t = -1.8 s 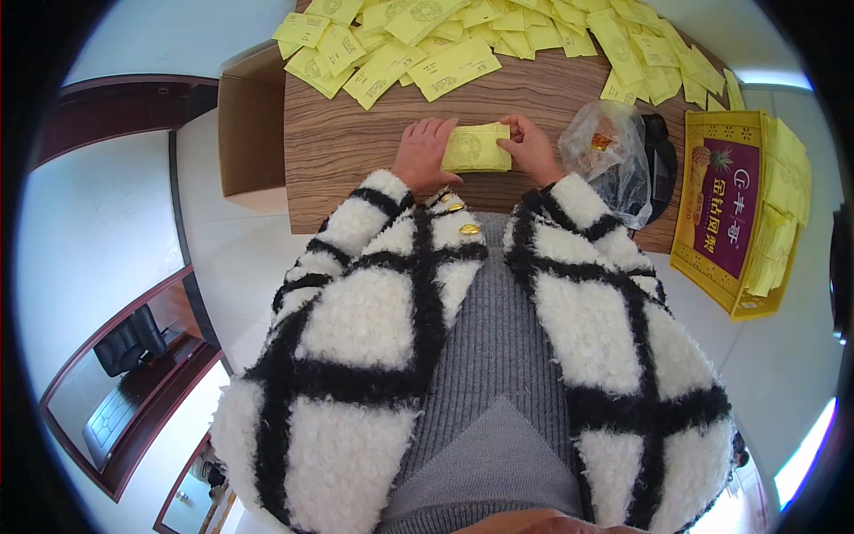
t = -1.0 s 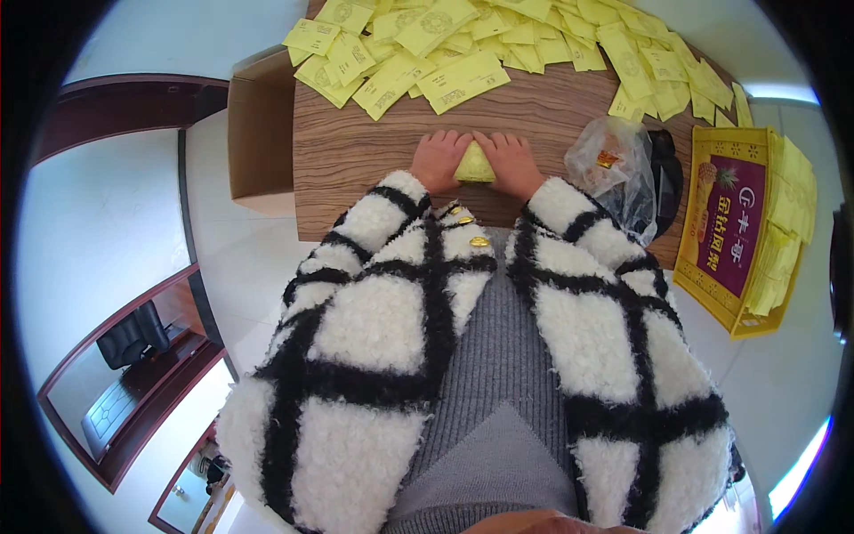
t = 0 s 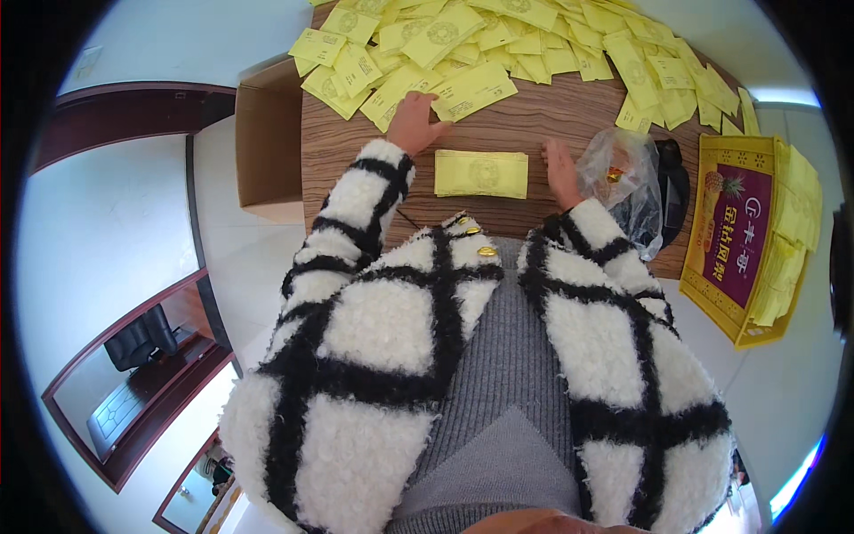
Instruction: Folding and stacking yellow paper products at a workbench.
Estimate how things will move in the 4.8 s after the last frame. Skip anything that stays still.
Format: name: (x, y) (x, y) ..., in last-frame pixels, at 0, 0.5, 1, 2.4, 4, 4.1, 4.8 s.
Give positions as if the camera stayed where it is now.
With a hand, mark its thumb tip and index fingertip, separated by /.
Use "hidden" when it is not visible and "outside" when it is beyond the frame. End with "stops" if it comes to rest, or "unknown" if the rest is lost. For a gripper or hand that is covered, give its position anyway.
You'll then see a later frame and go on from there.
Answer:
yellow paper envelope: (474, 91) (471, 96) (503, 115) (480, 173) hidden hidden hidden
yellow paper envelope: (396, 93) (396, 93) (396, 93) (398, 92) (489, 159) (494, 158) (493, 169)
left hand: (452, 125)/(436, 98) (447, 117)/(430, 97) (453, 130)/(455, 122) (394, 118)/(378, 96) (458, 155)/(462, 141) (459, 155)/(462, 140) (464, 156)/(454, 133)
right hand: (547, 144)/(544, 142) (537, 143)/(531, 149) (561, 125)/(541, 131) (533, 154)/(536, 156) (514, 151)/(513, 150) (516, 152)/(516, 152) (520, 168)/(536, 154)

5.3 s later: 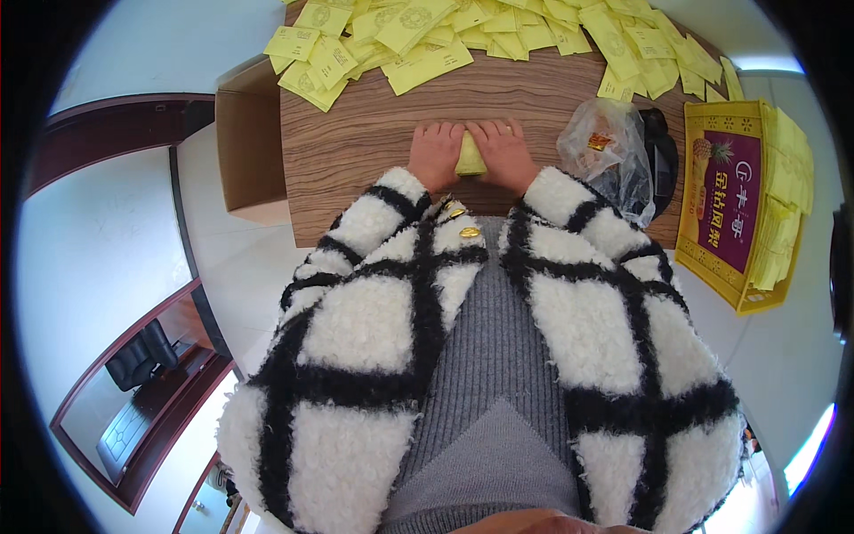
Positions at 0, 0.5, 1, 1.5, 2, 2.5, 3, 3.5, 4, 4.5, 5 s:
yellow paper envelope: (415, 21) (415, 21) (415, 21) (415, 21) (405, 12) (439, 49) (451, 135) (465, 148) hidden hidden hidden
left hand: (459, 167)/(461, 127) (455, 161)/(462, 130) (453, 166)/(459, 129) (438, 110)/(425, 81) (387, 35)/(386, 44) (401, 61)/(410, 47) (411, 140)/(423, 130) (447, 140)/(421, 114) (468, 163)/(460, 129) (466, 173)/(455, 151) (470, 172)/(462, 136)
right hand: (480, 171)/(471, 125) (482, 162)/(472, 125) (476, 173)/(469, 125) (527, 128)/(526, 133) (523, 133)/(523, 138) (541, 122)/(537, 128) (496, 135)/(498, 139) (501, 152)/(512, 156) (509, 152)/(519, 153) (507, 148)/(520, 134) (499, 172)/(506, 132)

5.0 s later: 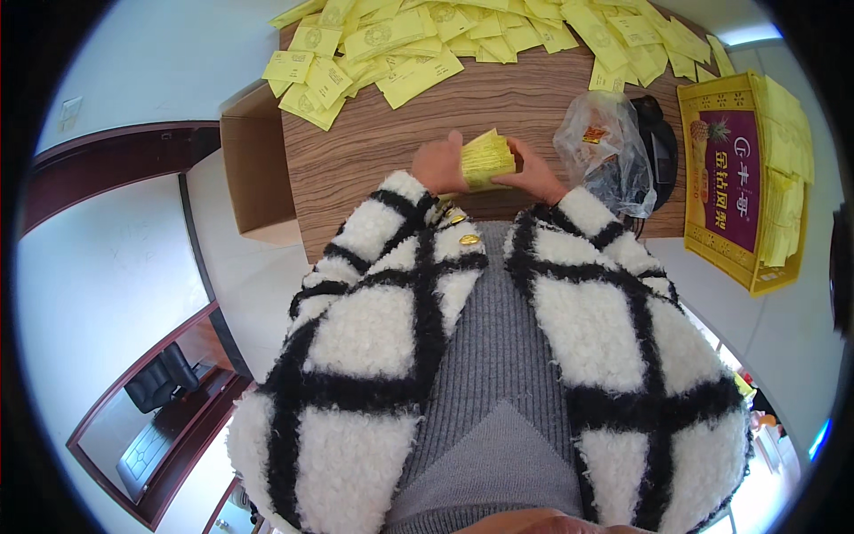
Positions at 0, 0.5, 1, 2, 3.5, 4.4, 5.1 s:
stack of yellow paper envelopes: (472, 160) (450, 141) (450, 139) (453, 139) (454, 152) (453, 148) (418, 135)
left hand: (465, 182)/(455, 147) (455, 160)/(455, 123) (457, 154)/(457, 130) (418, 125)/(454, 123) (419, 142)/(452, 133) (433, 138)/(459, 136) (401, 132)/(420, 128)
right hand: (493, 179)/(497, 139) (496, 173)/(511, 135) (499, 170)/(511, 142) (481, 124)/(478, 117) (466, 144)/(477, 121) (464, 142)/(473, 123) (444, 35)/(451, 29)

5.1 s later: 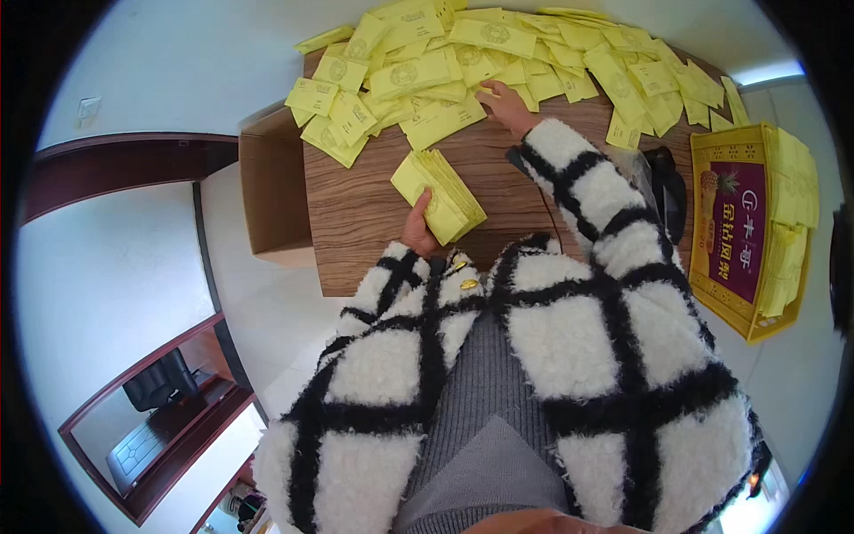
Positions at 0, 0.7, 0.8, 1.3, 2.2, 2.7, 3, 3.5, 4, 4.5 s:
stack of yellow paper envelopes: (439, 196) (438, 200) (446, 199) (454, 207) (468, 198) (468, 190) (485, 187) (479, 192) stops
yellow paper envelope: hidden (493, 148) (500, 165) (498, 184) hidden hidden hidden hidden hidden hidden
left hand: (423, 191)/(440, 187) (427, 193)/(444, 188) (434, 193)/(450, 188) (444, 202)/(460, 196) (461, 194)/(477, 190) (471, 191)/(470, 176) (491, 201)/(465, 155) (483, 207)/(476, 172) stops
right hand: (467, 97)/(473, 88) (517, 169)/(511, 169) (523, 187)/(520, 190) (507, 195)/(526, 177) (499, 194)/(492, 190) (552, 217)/(549, 211) (632, 220)/(629, 219) (626, 218)/(630, 214) (634, 210)/(637, 208) (649, 205)/(648, 207)

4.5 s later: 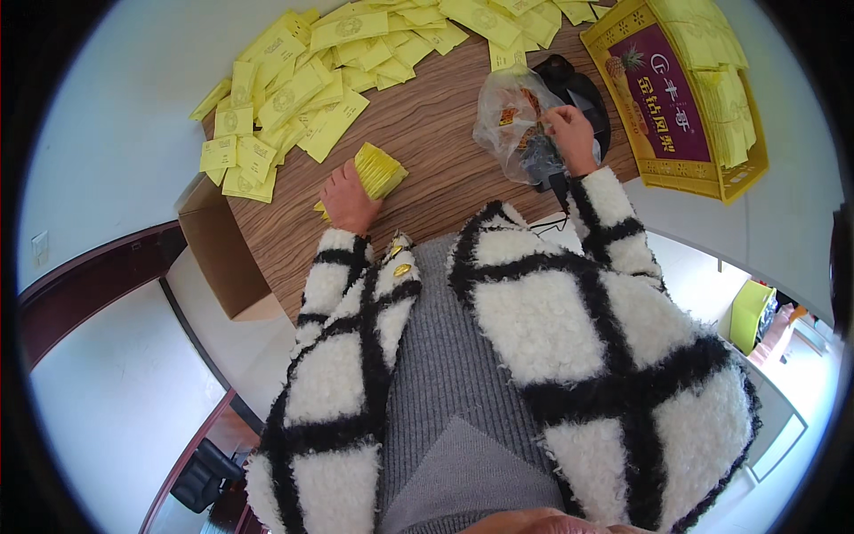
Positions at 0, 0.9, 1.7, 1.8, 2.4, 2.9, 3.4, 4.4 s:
stack of yellow paper envelopes: (363, 182) (362, 168) (378, 182) (379, 180) (399, 183) (366, 176) (365, 165) (361, 183)
thin rubber band: (543, 120) (434, 139) (416, 149) (420, 144) hidden hidden hidden hidden
left hand: (379, 191)/(351, 163) (341, 176)/(357, 155) (352, 187)/(379, 166) (353, 186)/(379, 166) (385, 192)/(408, 163) (373, 179)/(363, 150) (389, 173)/(356, 137) (371, 198)/(339, 163)
right hand: (547, 112)/(547, 115) (439, 131)/(437, 131) (420, 137)/(415, 140) (427, 133)/(422, 137) (440, 199)/(428, 196) (418, 172)/(412, 116) (383, 182)/(343, 115) (370, 182)/(353, 155)

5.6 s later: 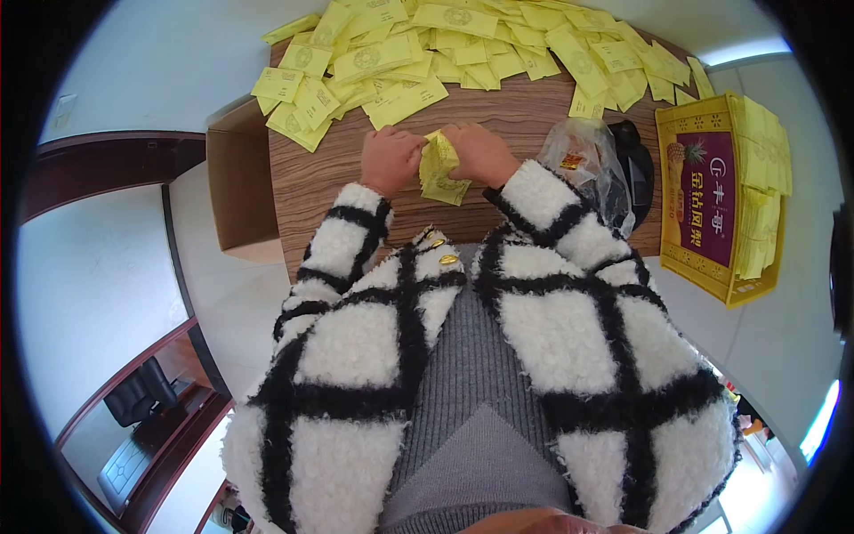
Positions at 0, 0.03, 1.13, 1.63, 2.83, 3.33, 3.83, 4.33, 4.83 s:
thin rubber band: (427, 144) (424, 145) hidden (452, 156) (460, 171) (464, 169) (442, 154) (443, 162) (432, 165)
left hand: (422, 148)/(420, 147) (422, 149)/(422, 145) (456, 176)/(443, 132) (462, 178)/(444, 141) (462, 175)/(460, 154) (446, 176)/(465, 163) (445, 175)/(433, 128) (428, 186)/(418, 148) (416, 185)/(417, 150)
right hand: (457, 170)/(451, 138) (456, 171)/(450, 140) (453, 167)/(447, 130) (470, 165)/(455, 101) (484, 177)/(488, 138) (502, 145)/(504, 137) (497, 154)/(498, 147) (463, 167)/(462, 123) (460, 171)/(449, 147)

